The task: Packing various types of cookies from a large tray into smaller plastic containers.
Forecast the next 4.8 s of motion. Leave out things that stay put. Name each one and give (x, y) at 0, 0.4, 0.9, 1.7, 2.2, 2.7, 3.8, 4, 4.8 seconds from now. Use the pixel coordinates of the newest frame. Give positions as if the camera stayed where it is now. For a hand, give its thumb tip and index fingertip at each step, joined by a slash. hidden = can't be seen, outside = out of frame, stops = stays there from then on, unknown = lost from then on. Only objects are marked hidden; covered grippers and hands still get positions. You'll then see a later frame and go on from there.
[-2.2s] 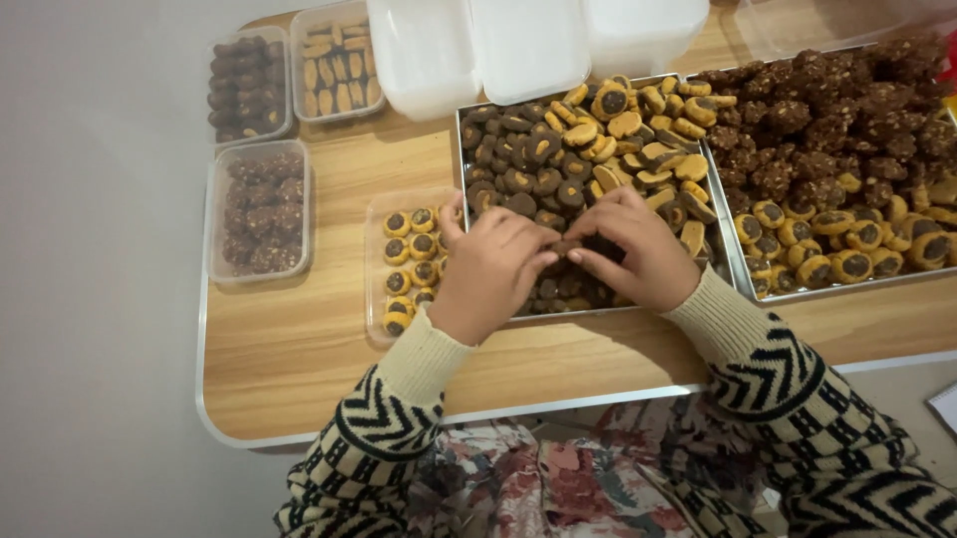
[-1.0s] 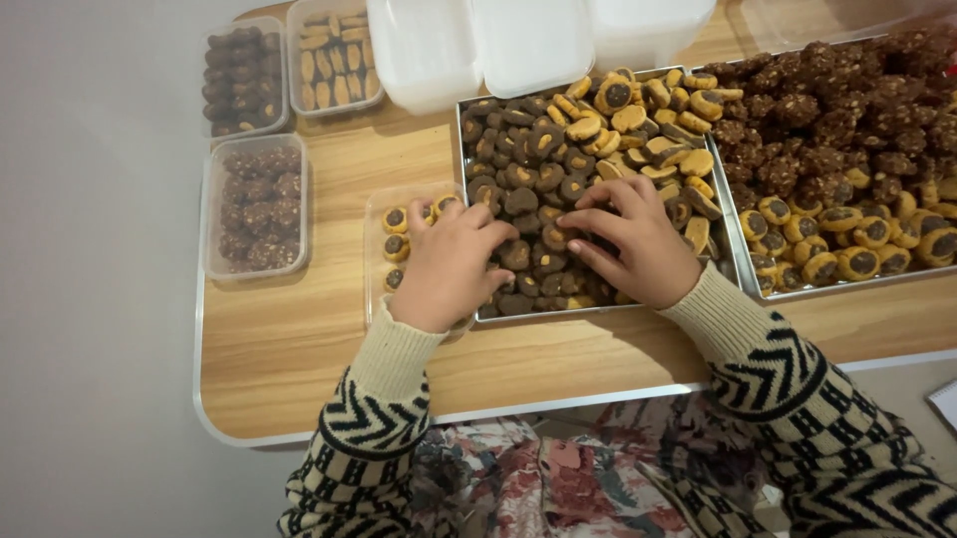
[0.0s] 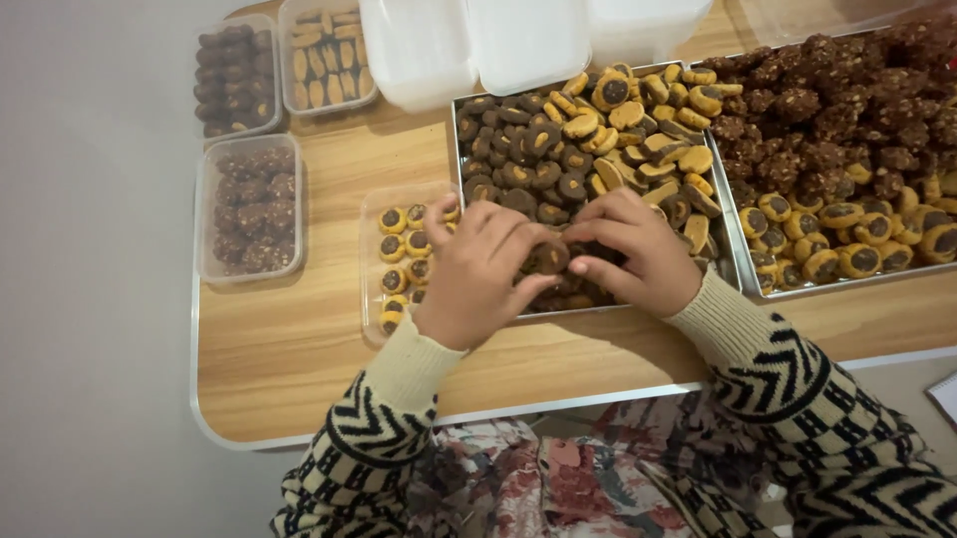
brown cookie with nut topping: (549, 257) (563, 267) (562, 263) (561, 248) (554, 254) (547, 242) (552, 234) stops
left hand: (565, 275)/(545, 237) (558, 267)/(559, 246) (568, 276)/(554, 244) (557, 256)/(539, 250) (544, 258)/(528, 253) (528, 243)/(522, 239) (471, 219)/(478, 194) (474, 220)/(481, 193) (477, 224)/(476, 207)
right hand: (569, 266)/(565, 240) (562, 275)/(567, 263) (563, 272)/(568, 261) (568, 261)/(560, 238) (569, 261)/(558, 243) (575, 247)/(569, 240) (573, 239)/(566, 234) stops

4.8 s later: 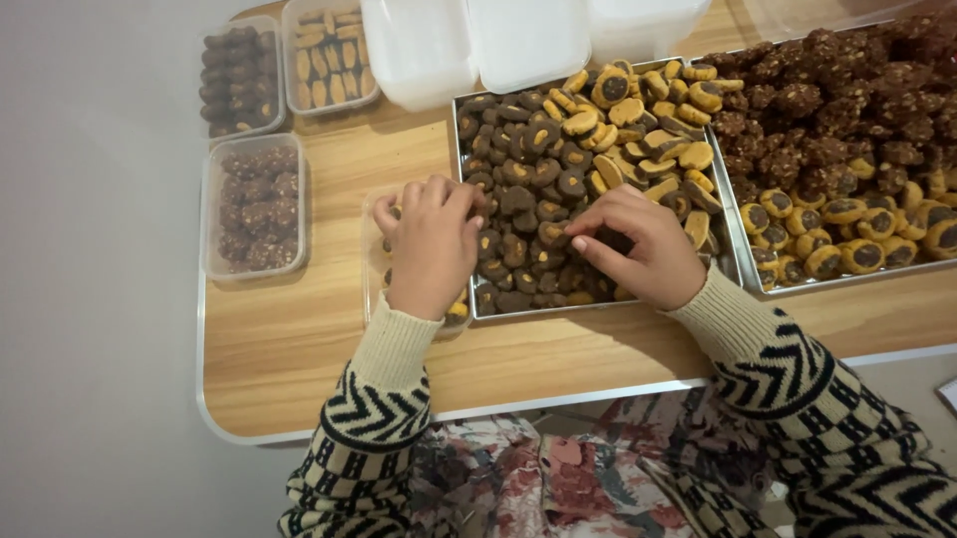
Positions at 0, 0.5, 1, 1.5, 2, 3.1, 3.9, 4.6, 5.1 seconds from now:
round yellow chocolate-centered cookie: (650, 213) (650, 213) (650, 213) (650, 213) (650, 213) (650, 213) (650, 213) (648, 216) (663, 169)
left hand: (478, 224)/(477, 208) (480, 225)/(474, 215) (476, 224)/(463, 207) (481, 225)/(469, 219) (479, 224)/(468, 211) (487, 221)/(472, 233) (499, 232)/(481, 240) stops
right hand: (573, 237)/(568, 234) (574, 237)/(569, 232) (575, 234)/(568, 232) (575, 236)/(567, 233) (619, 190)/(616, 182) (630, 189)/(622, 174) (662, 180)/(632, 168) (644, 244)/(627, 203) (650, 188)/(657, 149)

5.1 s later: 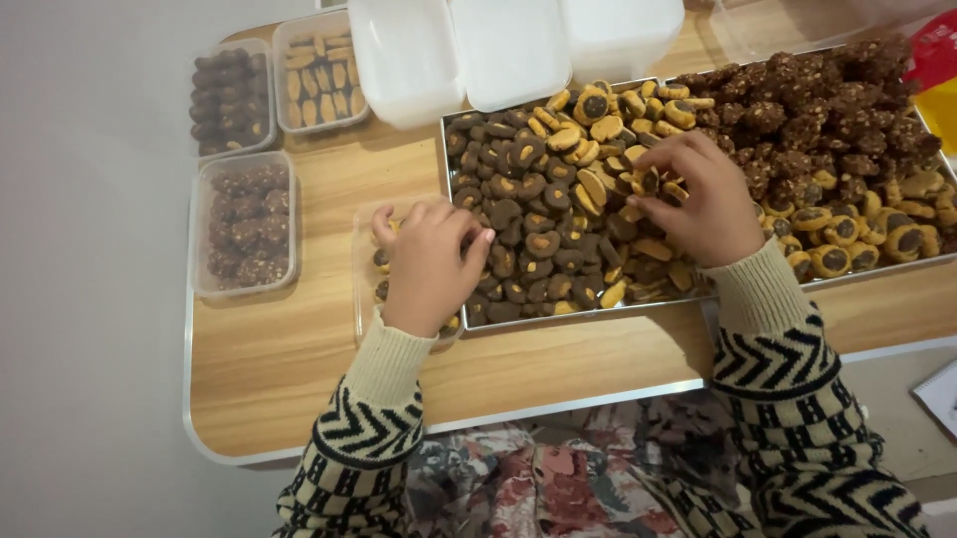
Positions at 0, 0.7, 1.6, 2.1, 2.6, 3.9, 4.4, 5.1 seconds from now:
round yellow chocolate-centered cookie: (644, 181) (621, 221) (620, 229) stops
left hand: (487, 237)/(475, 245) (485, 237)/(475, 242) (488, 240)/(480, 241) (440, 216)/(437, 214) (368, 200)/(373, 188) (372, 200)/(385, 196) (348, 192)/(377, 193) (352, 192)/(379, 193)
right hand: (633, 200)/(638, 162) (606, 235)/(619, 201) (696, 171)/(677, 155) (683, 175)/(667, 161) (677, 173)/(667, 164) (689, 185)/(676, 156) (660, 191)/(668, 161) (657, 192)/(665, 160)

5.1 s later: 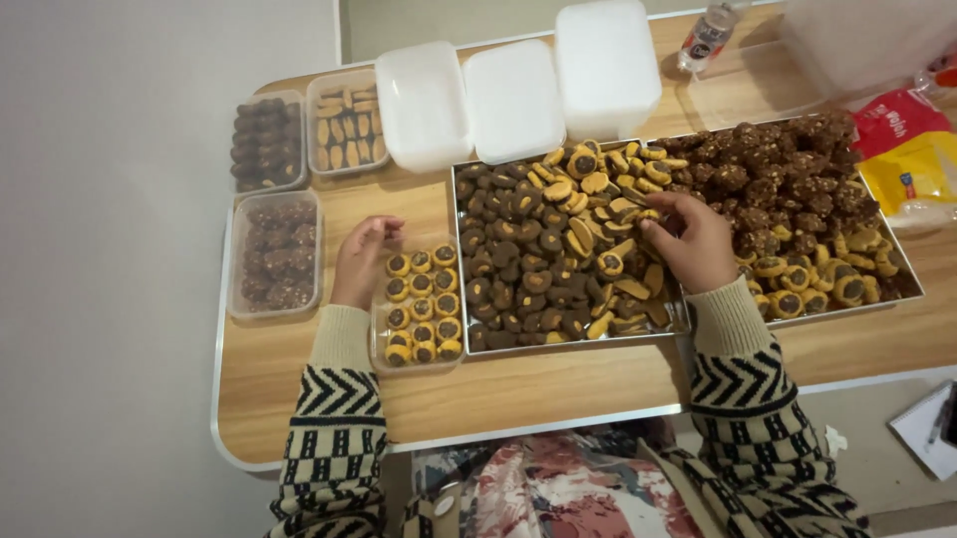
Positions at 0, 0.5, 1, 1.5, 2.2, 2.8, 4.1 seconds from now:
right hand: (643, 228)/(650, 201) (646, 218)/(645, 196) stops

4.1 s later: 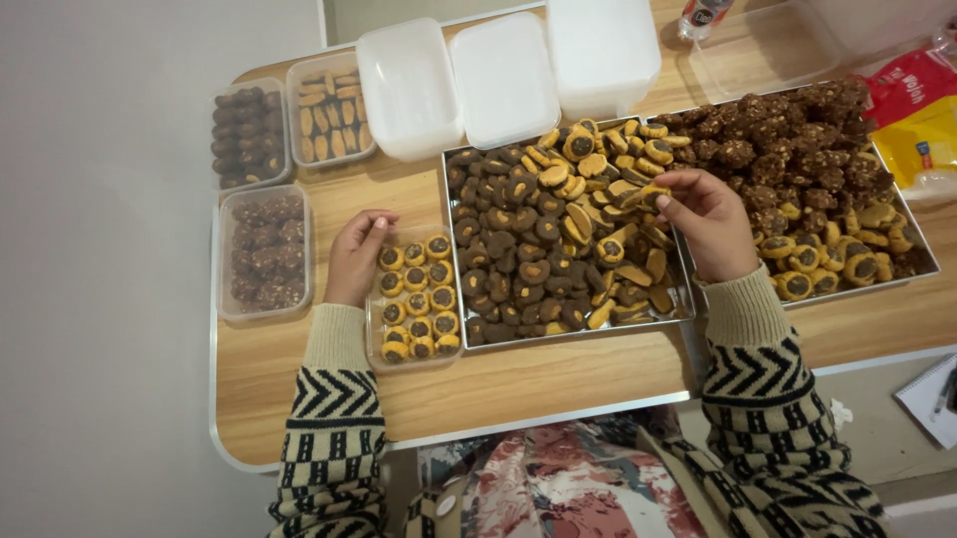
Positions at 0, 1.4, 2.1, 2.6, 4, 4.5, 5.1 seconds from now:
round yellow chocolate-centered cookie: (655, 194) (491, 258) (420, 319) (423, 319) (420, 324) stops
right hand: (655, 202)/(658, 179) (494, 272)/(487, 243) (430, 315)/(410, 310) (432, 318)/(414, 322) (420, 331)/(410, 322) (436, 324)/(405, 327) (441, 320)/(408, 327)

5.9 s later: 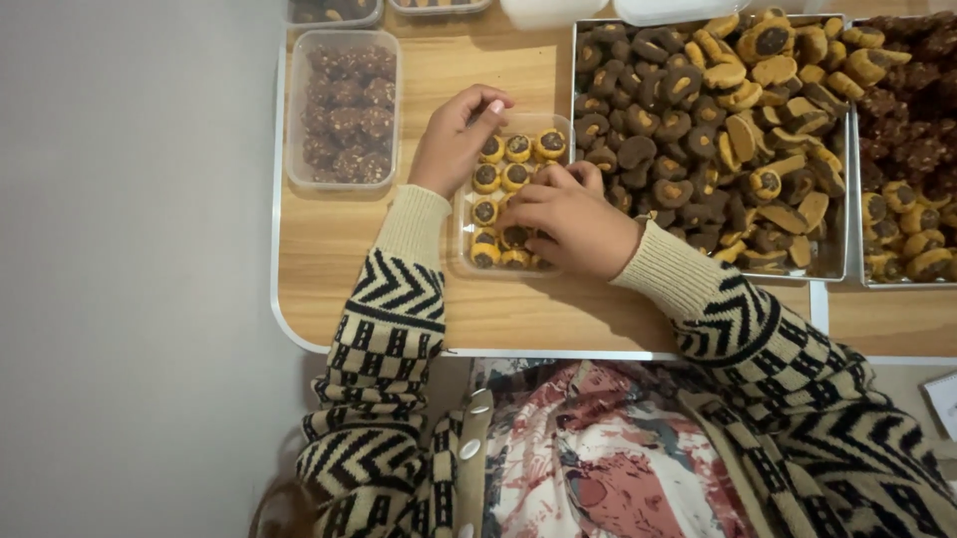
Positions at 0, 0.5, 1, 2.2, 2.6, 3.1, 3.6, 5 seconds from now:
right hand: (534, 236)/(497, 231) (533, 238)/(496, 230) (532, 242)/(503, 233) (529, 247)/(502, 234) (531, 248)/(506, 230) (533, 246)/(503, 233) (543, 214)/(507, 204) (830, 126)/(817, 116)

